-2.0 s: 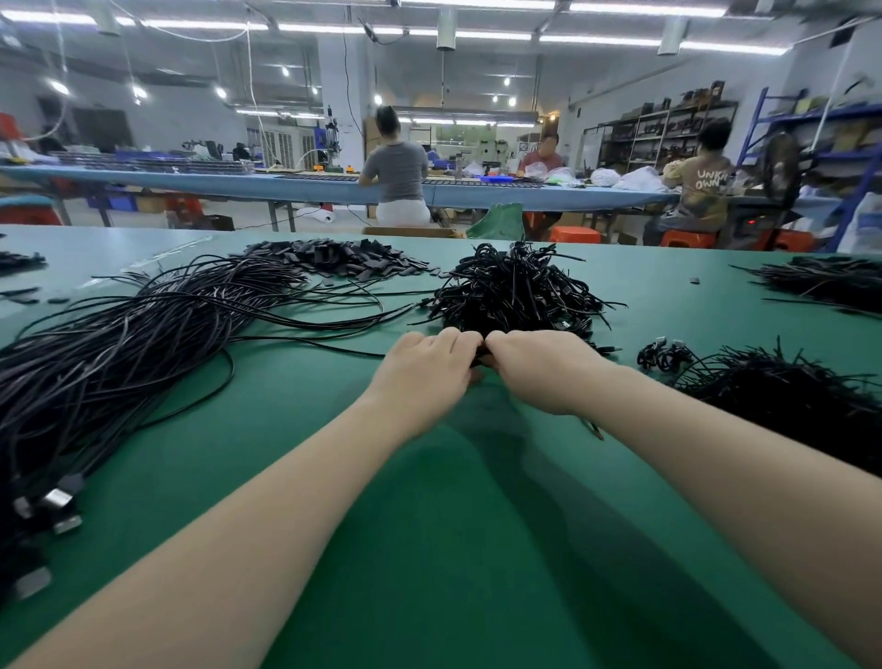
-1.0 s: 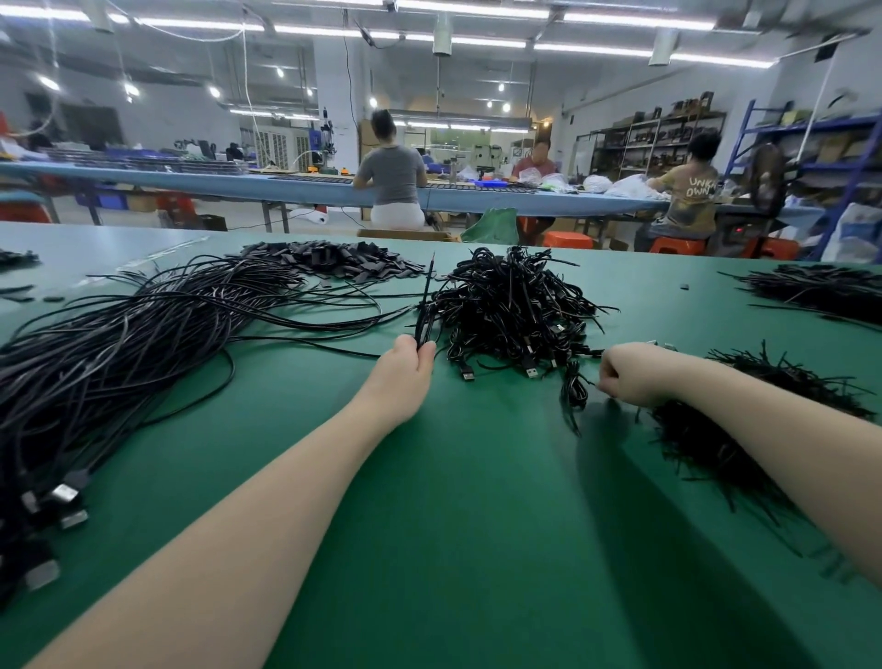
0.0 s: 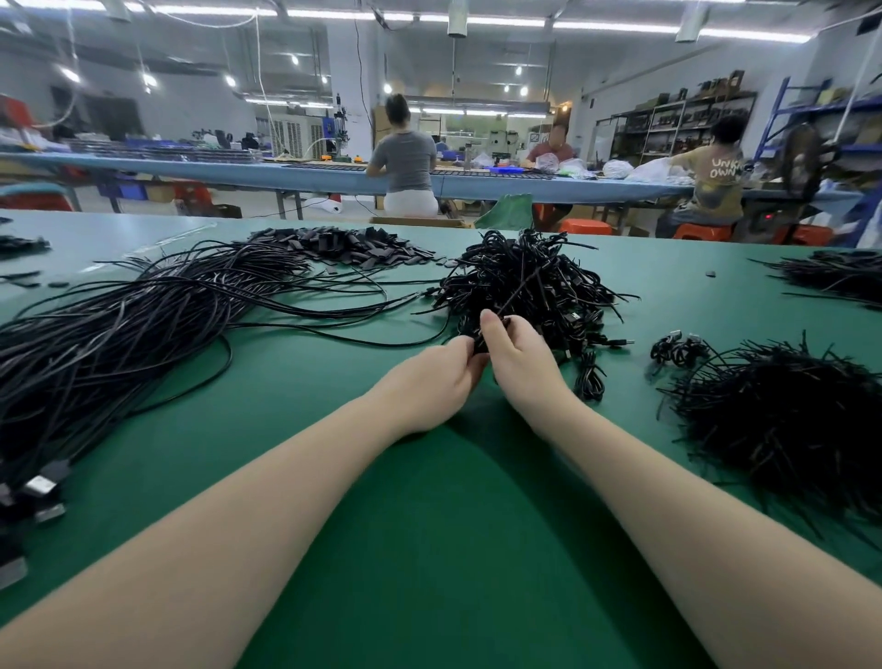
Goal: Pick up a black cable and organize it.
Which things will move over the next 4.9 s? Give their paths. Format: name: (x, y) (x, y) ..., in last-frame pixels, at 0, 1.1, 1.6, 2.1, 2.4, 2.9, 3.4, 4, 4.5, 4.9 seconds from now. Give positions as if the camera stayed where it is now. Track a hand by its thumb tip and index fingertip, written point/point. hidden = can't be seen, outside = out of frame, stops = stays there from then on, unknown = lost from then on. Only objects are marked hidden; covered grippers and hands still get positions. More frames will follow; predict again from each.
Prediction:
black USB cable: (480, 339) (423, 306) (450, 323) (482, 353) (542, 352) (476, 319) (472, 328) (471, 328) (458, 343) (484, 329)
black twist tie: hidden hidden (463, 326) (497, 336) (522, 343) hidden hidden hidden hidden (520, 315)
left hand: (485, 352)/(467, 373) (423, 323)/(425, 344) (455, 334)/(441, 356) (477, 352)/(463, 354) (512, 360)/(492, 360) (467, 327)/(467, 325) (464, 330)/(470, 333) (467, 309)/(460, 334) (466, 321)/(454, 315) (488, 341)/(491, 334)
right hand: (484, 308)/(495, 346) (508, 320)/(481, 329) (477, 319)/(461, 310) (460, 330)/(467, 327) (514, 335)/(531, 343) (480, 333)/(473, 344) (470, 342)/(470, 351) (487, 337)/(495, 343) (478, 333)/(475, 339) (500, 327)/(496, 324)

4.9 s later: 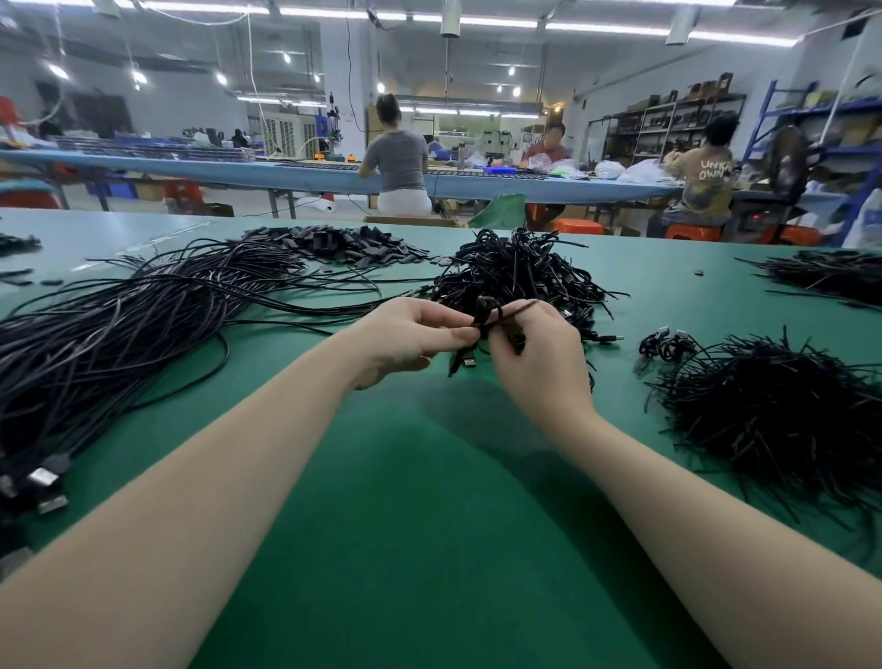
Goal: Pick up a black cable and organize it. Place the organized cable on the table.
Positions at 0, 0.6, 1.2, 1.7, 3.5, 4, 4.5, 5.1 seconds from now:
left hand: (480, 337)/(483, 330) (463, 324)/(486, 313) (474, 310)/(456, 294) (474, 350)/(490, 315) (97, 318)/(87, 301) unknown
right hand: (492, 324)/(488, 321) (495, 321)/(491, 325) (491, 320)/(482, 322) (499, 317)/(494, 322) (435, 376)/(427, 371) (436, 379)/(427, 374) (441, 316)/(474, 275) (560, 242)/(562, 279)

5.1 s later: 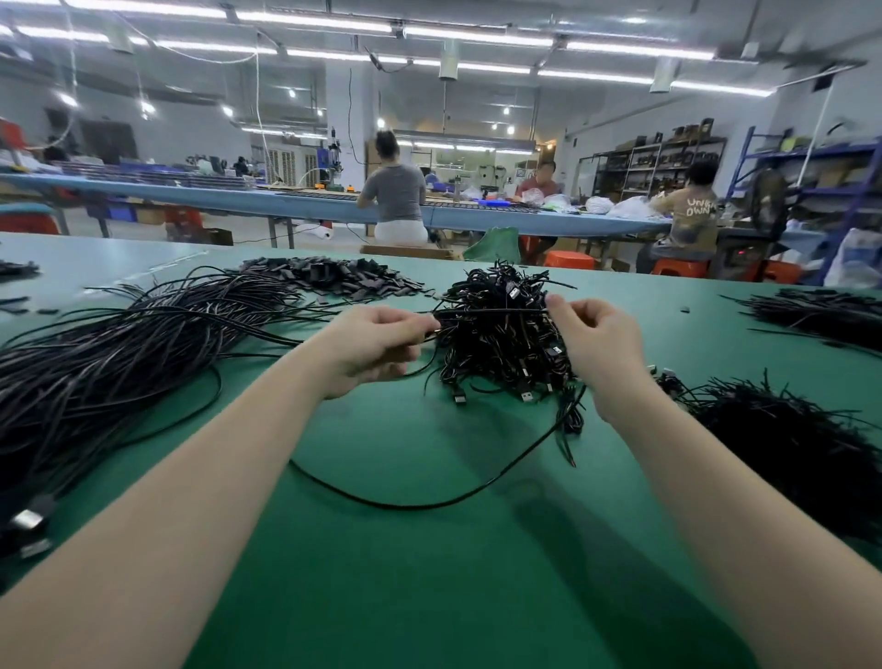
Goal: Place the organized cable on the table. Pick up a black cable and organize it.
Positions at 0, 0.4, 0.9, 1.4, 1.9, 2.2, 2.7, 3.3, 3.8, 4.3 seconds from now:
black USB cable: (482, 486) (484, 498) (490, 508) (463, 481) (395, 332) (404, 294) (423, 364) (437, 351) (452, 355) (460, 357)
left hand: (437, 324)/(433, 335) (384, 247)/(379, 269) (404, 255)/(427, 260) (454, 307)/(464, 394) (464, 269)/(467, 348) (397, 226)/(445, 258) (460, 310)/(471, 373) (459, 290)/(465, 315) (469, 300)/(498, 337) (482, 311)/(501, 341)
right hand: (549, 287)/(552, 322) (437, 351)/(433, 380) (420, 393)/(419, 423) (479, 301)/(476, 343) (452, 346)/(499, 374) (440, 350)/(410, 371) (468, 316)/(460, 348) (459, 344)/(452, 354) (466, 348)/(452, 350) (435, 361)/(439, 381)

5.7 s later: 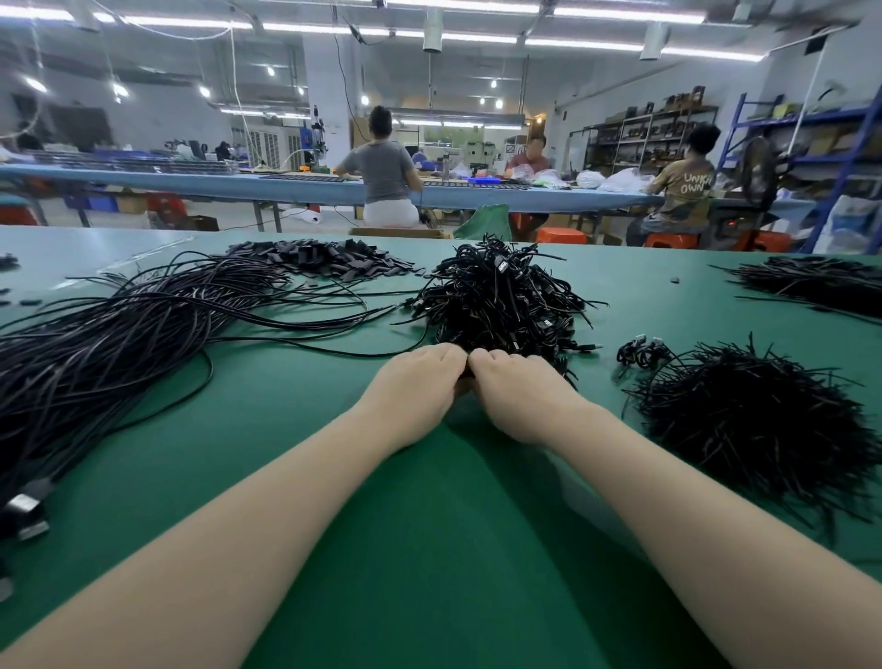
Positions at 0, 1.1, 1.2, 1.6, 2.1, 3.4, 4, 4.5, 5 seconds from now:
black USB cable: (467, 370) (432, 337) (432, 336) (434, 336) (437, 340) (460, 354) (456, 320) (442, 337) (451, 335)
black twist tie: hidden hidden hidden hidden (591, 256) hidden hidden hidden (453, 354)
left hand: (452, 373)/(456, 367) (430, 339)/(433, 367) (432, 339)/(434, 368) (433, 340)/(436, 369) (433, 344)/(441, 368) (435, 360)/(441, 350) (457, 330)/(463, 333) (442, 342)/(448, 348) (445, 338)/(448, 348)
right hand: (479, 373)/(476, 367) (677, 356)/(685, 354) (688, 341)/(682, 344) (723, 329)/(717, 334) (593, 252)/(598, 263) (450, 322)/(460, 329) (459, 318)/(466, 333) (445, 348)/(441, 356) (456, 351)/(456, 361)

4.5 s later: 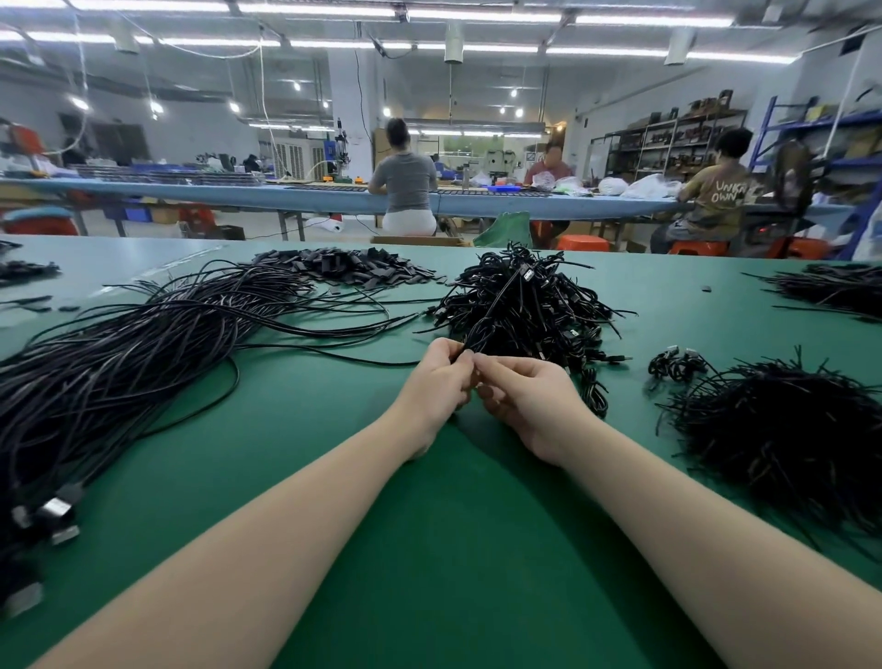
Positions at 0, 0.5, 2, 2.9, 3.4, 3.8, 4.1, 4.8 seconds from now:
black USB cable: (467, 346) (477, 345) (478, 369) (479, 374) (476, 382) (474, 375) (477, 368) (534, 224)
left hand: (468, 351)/(473, 358) (471, 348)/(473, 357) (474, 388)/(491, 349) (477, 382)/(487, 354) (476, 360)/(464, 327) (477, 387)/(492, 351) (485, 359)/(494, 380) (467, 365)/(481, 359)
right hand: (471, 358)/(466, 366) (482, 361)/(482, 371) (494, 361)/(491, 366) (493, 367)/(494, 364) (499, 377)/(501, 375) (492, 370)/(494, 370) (493, 361)/(494, 367) (581, 224)/(571, 232)

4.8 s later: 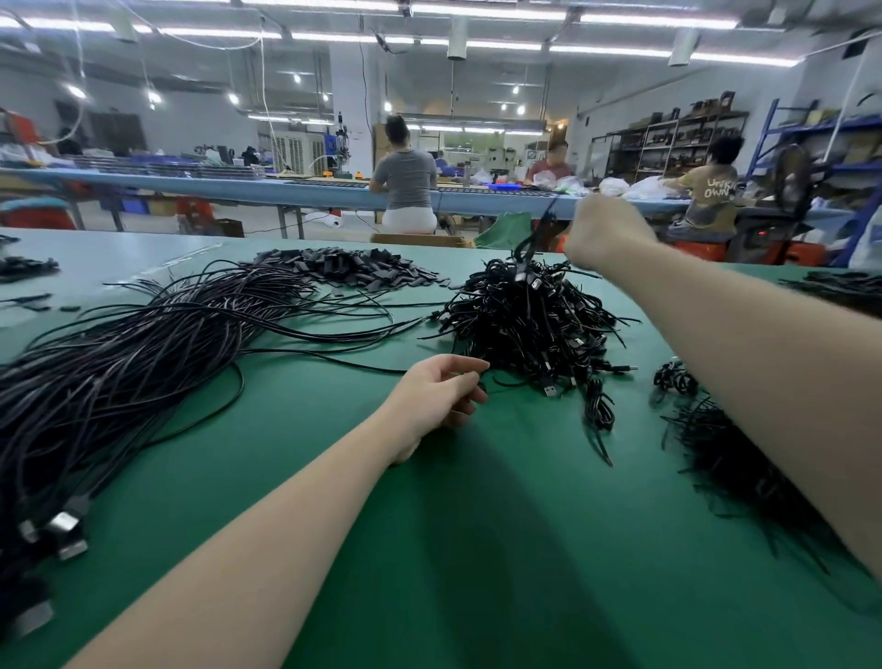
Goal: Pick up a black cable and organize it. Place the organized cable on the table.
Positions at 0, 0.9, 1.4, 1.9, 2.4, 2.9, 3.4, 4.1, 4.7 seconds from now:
black USB cable: hidden hidden hidden hidden (357, 393) (468, 474) (429, 507) (463, 456) (413, 326)
left hand: (474, 375)/(488, 369) (77, 385)/(35, 387) (68, 394)/outside unknown
right hand: (590, 236)/(579, 244) (452, 412)/(445, 407) (454, 411)/(445, 407) (452, 411)/(445, 398) (532, 345)/(515, 337) (528, 343)/(521, 357) (446, 379)/(432, 404) (485, 338)/(486, 340) (478, 340)/(500, 360)

